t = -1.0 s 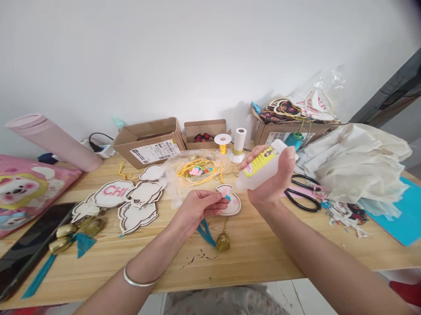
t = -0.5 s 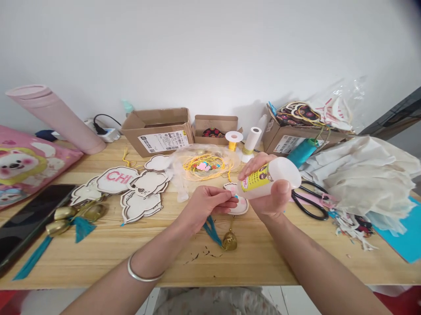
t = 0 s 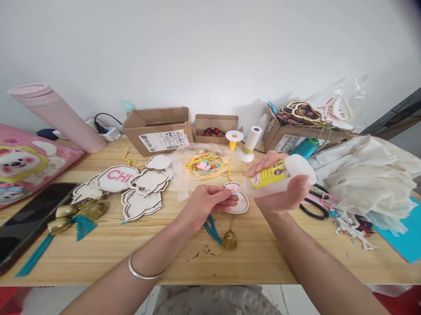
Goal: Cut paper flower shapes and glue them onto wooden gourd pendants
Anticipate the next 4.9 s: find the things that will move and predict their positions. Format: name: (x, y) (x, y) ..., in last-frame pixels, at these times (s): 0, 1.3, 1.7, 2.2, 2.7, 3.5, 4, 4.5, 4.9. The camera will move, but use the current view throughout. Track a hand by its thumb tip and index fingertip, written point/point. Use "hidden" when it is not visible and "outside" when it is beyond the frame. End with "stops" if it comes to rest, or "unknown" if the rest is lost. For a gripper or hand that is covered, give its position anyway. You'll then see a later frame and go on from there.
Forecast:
glue bottle with yellow label: (279, 176) (288, 163) (287, 163) (284, 164) (283, 164) (277, 166) (278, 165) (281, 164) (289, 175)
pink paper flower: hidden hidden hidden hidden hidden hidden hidden (233, 186) (238, 194)
left hand: (235, 191)/(237, 194) (232, 206)/(230, 208) (229, 206)/(236, 209) (226, 224)/(237, 207) (227, 221)/(238, 202) (241, 205)/(241, 202) (242, 199)/(238, 204) (237, 187)/(236, 188) (241, 191)/(240, 193)
right hand: (310, 170)/(270, 169) (322, 146)/(286, 155) (322, 146)/(291, 154) (315, 148)/(285, 153) (315, 147)/(287, 154) (300, 151)/(282, 156) (299, 151)/(283, 156) (311, 149)/(286, 156) (323, 169)/(281, 170)

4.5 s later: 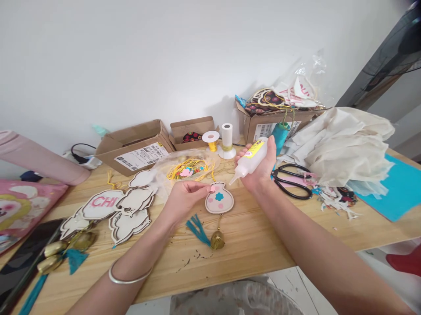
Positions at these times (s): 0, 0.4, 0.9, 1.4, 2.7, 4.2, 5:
glue bottle with yellow label: (253, 157) (243, 171) (240, 179) (262, 157) (260, 154) (255, 158) (255, 158)
pink paper flower: (213, 188) (217, 195) (218, 196) (217, 193) hidden hidden (220, 207)
left hand: (216, 188)/(217, 189) (218, 192)/(220, 193) (219, 193)/(221, 197) (218, 192)/(222, 194) (227, 196)/(229, 200) (228, 223)/(230, 199) (218, 210)/(224, 191)
right hand: (276, 136)/(255, 148) (266, 160)/(238, 167) (251, 182)/(228, 176) (286, 134)/(262, 146) (284, 135)/(264, 143) (274, 139)/(255, 147) (274, 139)/(255, 148)

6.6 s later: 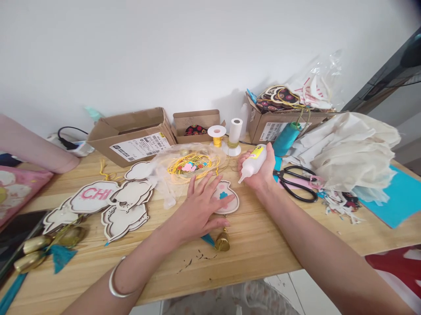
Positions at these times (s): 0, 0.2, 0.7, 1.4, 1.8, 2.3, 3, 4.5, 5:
left hand: (226, 221)/(232, 198) (229, 223)/(234, 200) (234, 222)/(235, 197) (231, 223)/(234, 200) (233, 220)/(235, 197) (225, 216)/(226, 194) (220, 212)/(226, 198) (221, 209)/(224, 187) (222, 213)/(229, 194)

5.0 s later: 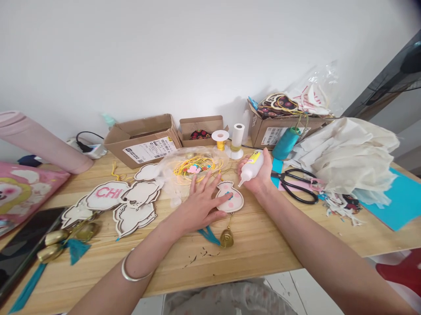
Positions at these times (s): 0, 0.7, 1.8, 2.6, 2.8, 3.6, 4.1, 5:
wooden gourd pendant with bell and tassel: (230, 199) (230, 199) (213, 195) (227, 205) stops
left hand: (226, 212)/(232, 195) (237, 221)/(242, 197) (211, 191)/(210, 183) (208, 219)/(207, 210) (193, 187)/(195, 187) (194, 169)/(192, 173) (192, 167)/(190, 165) (191, 162)/(187, 165)
right hand: (265, 149)/(253, 156) (264, 149)/(252, 156) (271, 148)/(261, 155) (266, 150)/(254, 157) stops

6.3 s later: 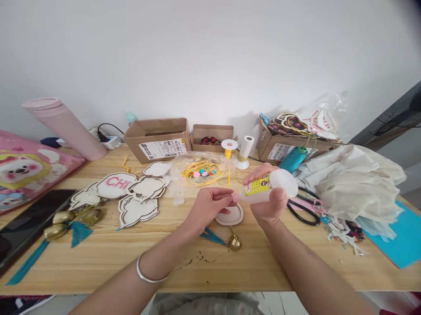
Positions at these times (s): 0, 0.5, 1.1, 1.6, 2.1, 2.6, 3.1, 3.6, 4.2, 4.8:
glue bottle with yellow label: (267, 186) (262, 191) (268, 188) (264, 189) (266, 187) (279, 174) stops
pink paper flower: (235, 196) (235, 197) (235, 198) (234, 197) (234, 196) (230, 197) (228, 202) (229, 205) (230, 208) (230, 208)
left hand: (236, 196)/(236, 192) (237, 197)/(236, 193) (237, 197)/(236, 193) (236, 195)/(235, 190) (237, 195)/(235, 190) (227, 201)/(233, 192) (220, 207)/(232, 203) (224, 208)/(234, 206) (219, 229)/(230, 208) (222, 232)/(231, 208)
right hand: (281, 176)/(266, 181) (269, 201)/(247, 188) (280, 196)/(256, 183) (278, 196)/(257, 183) (284, 192)/(258, 181) (310, 163)/(282, 165) (305, 161)/(280, 165) (307, 160)/(279, 164) (303, 158)/(279, 163) (302, 157)/(280, 163)

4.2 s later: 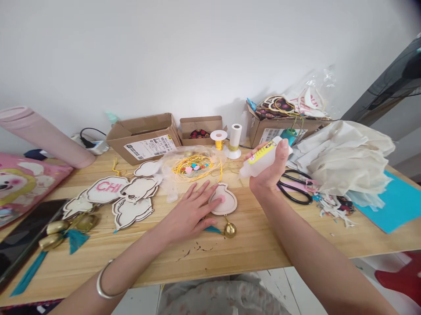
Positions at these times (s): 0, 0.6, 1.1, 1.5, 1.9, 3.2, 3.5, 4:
glue bottle with yellow label: (263, 157) (264, 158) (254, 161) (249, 161) stops
left hand: (214, 220)/(223, 199) (217, 223)/(224, 198) (219, 224)/(226, 199) (219, 224)/(224, 197) (220, 225)/(225, 198) (220, 225)/(222, 189) (220, 228)/(225, 196) (220, 229)/(226, 197)
right hand: (287, 140)/(265, 149) (286, 139)/(265, 149) (271, 143)/(255, 150) (264, 144)/(250, 152) stops

